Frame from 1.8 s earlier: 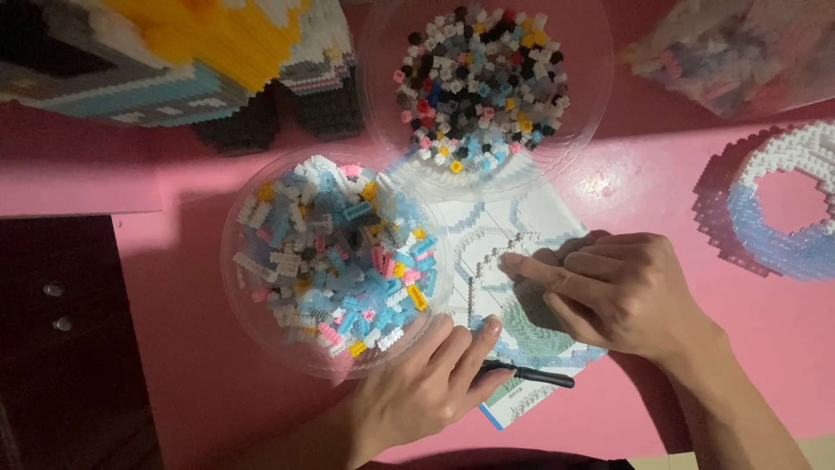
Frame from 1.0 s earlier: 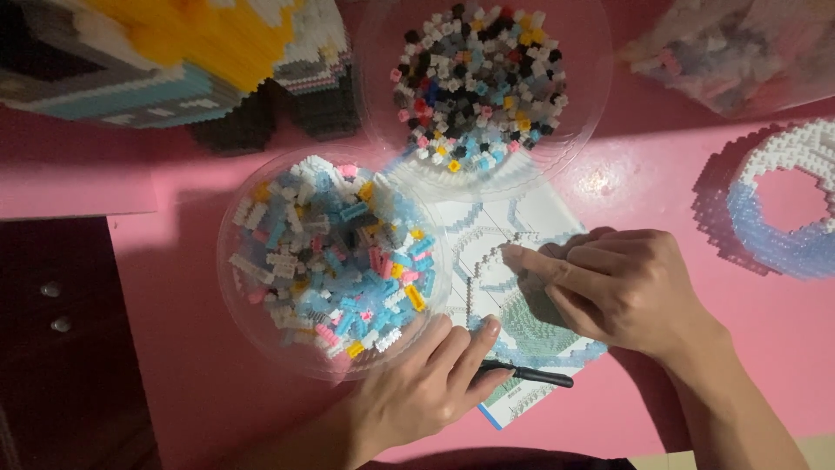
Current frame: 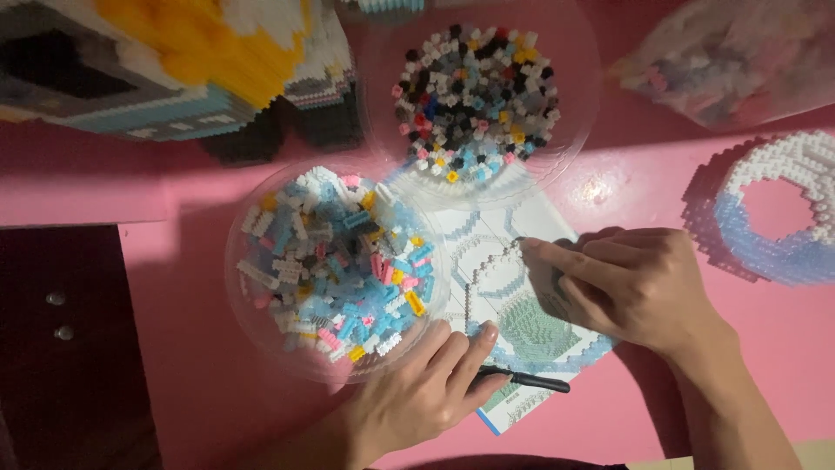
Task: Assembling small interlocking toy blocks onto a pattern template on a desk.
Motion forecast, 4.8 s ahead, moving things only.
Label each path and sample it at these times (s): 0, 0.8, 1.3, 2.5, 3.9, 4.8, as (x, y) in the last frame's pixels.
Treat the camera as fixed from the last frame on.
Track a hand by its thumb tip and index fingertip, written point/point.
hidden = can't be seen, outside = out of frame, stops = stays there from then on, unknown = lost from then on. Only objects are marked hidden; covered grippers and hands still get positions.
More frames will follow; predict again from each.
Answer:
small white block: hidden hidden hidden (581, 283) (565, 286) (540, 252)
left hand: (508, 380)/(491, 327) (514, 396)/(497, 340) outside/(521, 404) (554, 453)/(526, 313) (545, 391)/(518, 273) (550, 392)/(515, 268)
right hand: (565, 265)/(534, 240) (544, 273)/(533, 251) (494, 304)/(486, 288) (578, 301)/(607, 300) (571, 316)/(588, 287) (559, 264)/(550, 244)

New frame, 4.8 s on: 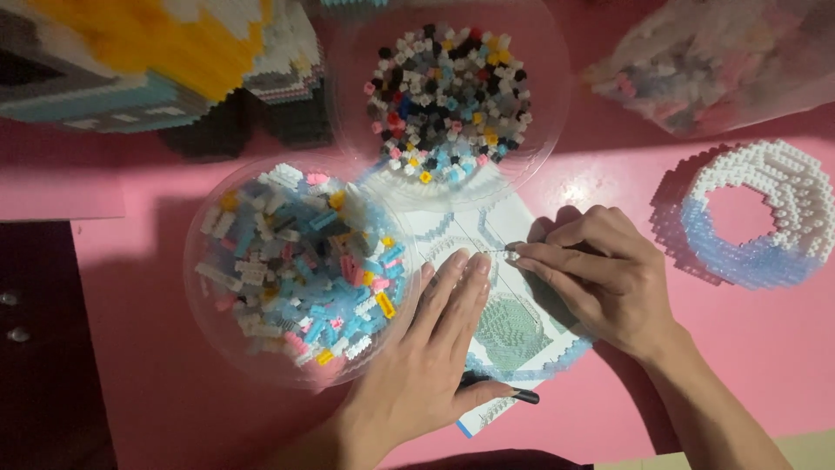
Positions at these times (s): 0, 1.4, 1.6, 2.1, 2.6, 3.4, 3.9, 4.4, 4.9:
left hand: (519, 395)/(487, 271) (519, 393)/(489, 269) (519, 395)/(490, 270) (529, 411)/(478, 283) (525, 405)/(486, 270) (516, 396)/(483, 274) (483, 382)/(458, 280) (469, 367)/(466, 291) (504, 391)/(483, 286)
right hand: (530, 267)/(521, 247) (520, 262)/(521, 246) (517, 254)/(524, 251) (520, 248)/(539, 256) (535, 277)/(527, 251) (542, 284)/(503, 256) (325, 370)/(342, 364) (272, 432)/(336, 448) (541, 318)/(550, 304)

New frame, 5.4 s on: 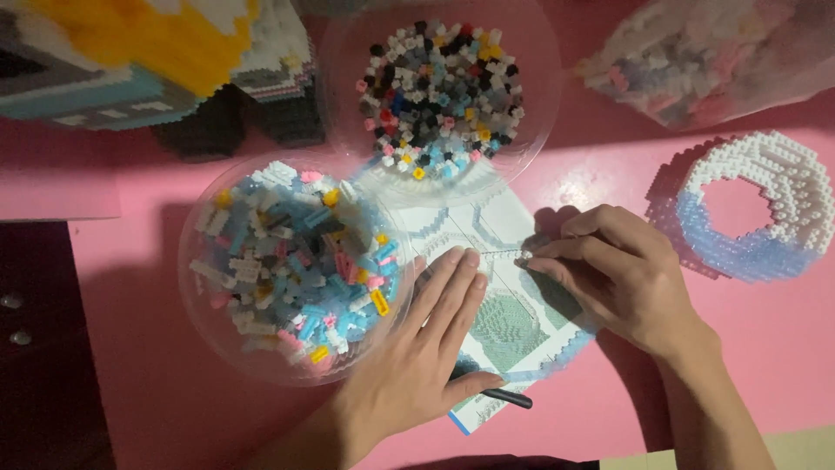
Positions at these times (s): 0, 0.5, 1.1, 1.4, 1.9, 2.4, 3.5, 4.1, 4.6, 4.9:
right hand: (538, 266)/(539, 251) (556, 287)/(558, 247) (556, 272)/(540, 255) (547, 272)/(539, 252) (539, 275)/(535, 260) (534, 260)/(532, 244) (535, 258)/(534, 240) (539, 251)/(535, 250) (525, 272)/(531, 258) (561, 282)/(543, 237)

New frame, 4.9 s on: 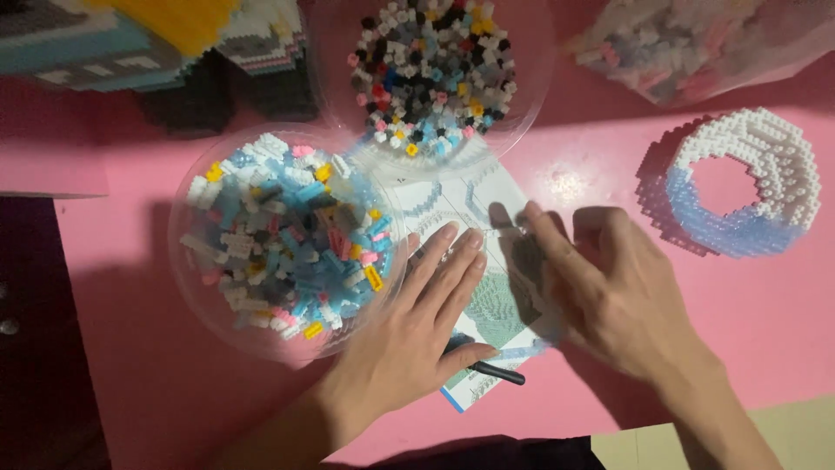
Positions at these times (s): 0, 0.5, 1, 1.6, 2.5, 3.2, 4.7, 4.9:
left hand: (500, 351)/(486, 250) (499, 353)/(483, 254) (498, 359)/(481, 262) (516, 425)/(499, 355) (516, 431)/(480, 389) (507, 360)/(474, 268) (508, 363)/(471, 276) (504, 363)/(469, 279)
right hand: (553, 258)/(534, 210) (560, 278)/(543, 222) (540, 282)/(518, 227) (478, 322)/(479, 244) (513, 249)/(512, 221) (511, 259)/(508, 230) (536, 230)/(541, 223) (529, 248)/(533, 242)

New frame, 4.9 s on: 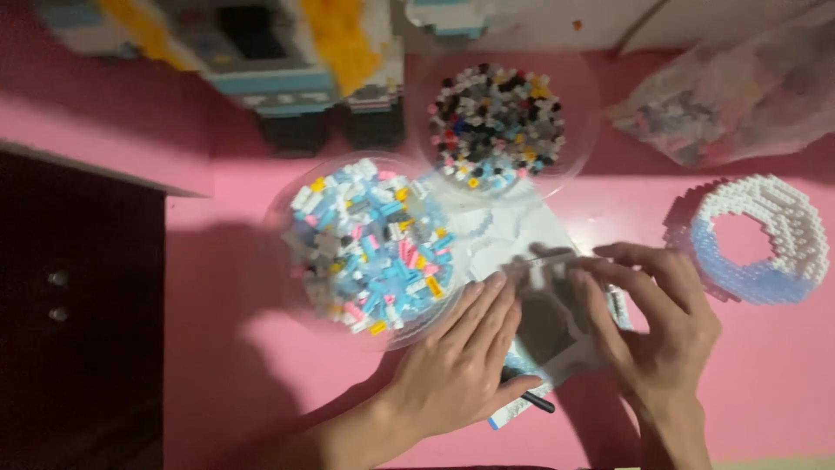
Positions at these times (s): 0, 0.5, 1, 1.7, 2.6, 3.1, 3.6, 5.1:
thin white and blue block ring: (558, 320) (558, 320) (558, 320) (558, 320) (558, 320) (566, 330) (560, 332) (573, 344)
small white block: hidden hidden hidden hidden hidden (569, 298) (562, 304) (550, 293)
left hand: (546, 379)/(518, 298) (542, 384)/(503, 310) (532, 381)/(507, 300) (514, 378)/(487, 378) (531, 426)/(528, 376) (550, 396)/(524, 307) (553, 386)/(525, 313) (558, 381)/(532, 311)
right hand: (578, 272)/(582, 267) (441, 222)/(437, 208) (448, 249)/(445, 232) (426, 246)/(439, 229) (367, 320)/(399, 319) (561, 313)/(571, 301) (567, 306)/(579, 302) (555, 303)/(560, 286)

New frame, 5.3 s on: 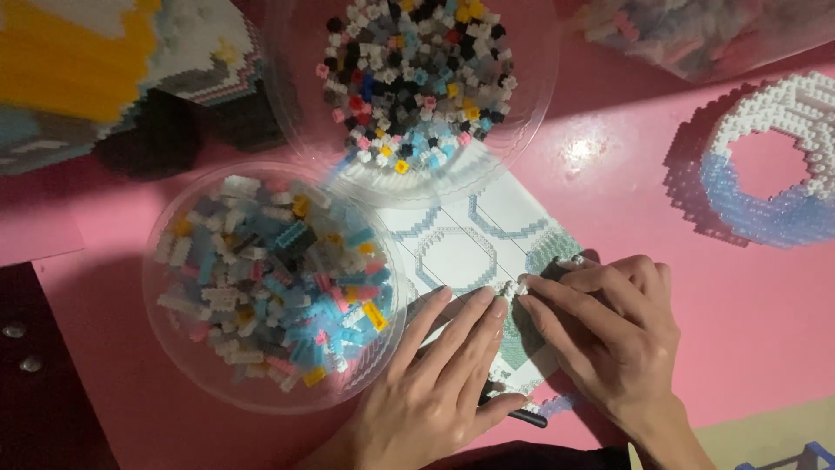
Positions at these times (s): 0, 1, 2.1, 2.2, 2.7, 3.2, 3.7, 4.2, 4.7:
thin white and blue block ring: (555, 342) (542, 346) (553, 340) (552, 340) (551, 343) (556, 338) (551, 329) (552, 322) (556, 337)
left hand: (540, 395)/(501, 312) (509, 373)/(469, 371) (513, 376)/(496, 324) (513, 377)/(497, 324) (505, 380)/(497, 330) (525, 407)/(485, 309) (505, 371)/(478, 311) (507, 373)/(471, 316) (508, 367)/(489, 318)
right hand: (527, 299)/(532, 280) (543, 272)/(565, 298) (549, 329)/(522, 294) (542, 333)/(512, 295) (565, 326)/(516, 289) (579, 314)/(531, 289) (546, 371)/(561, 353) (511, 410)/(532, 392) (523, 371)/(537, 280)

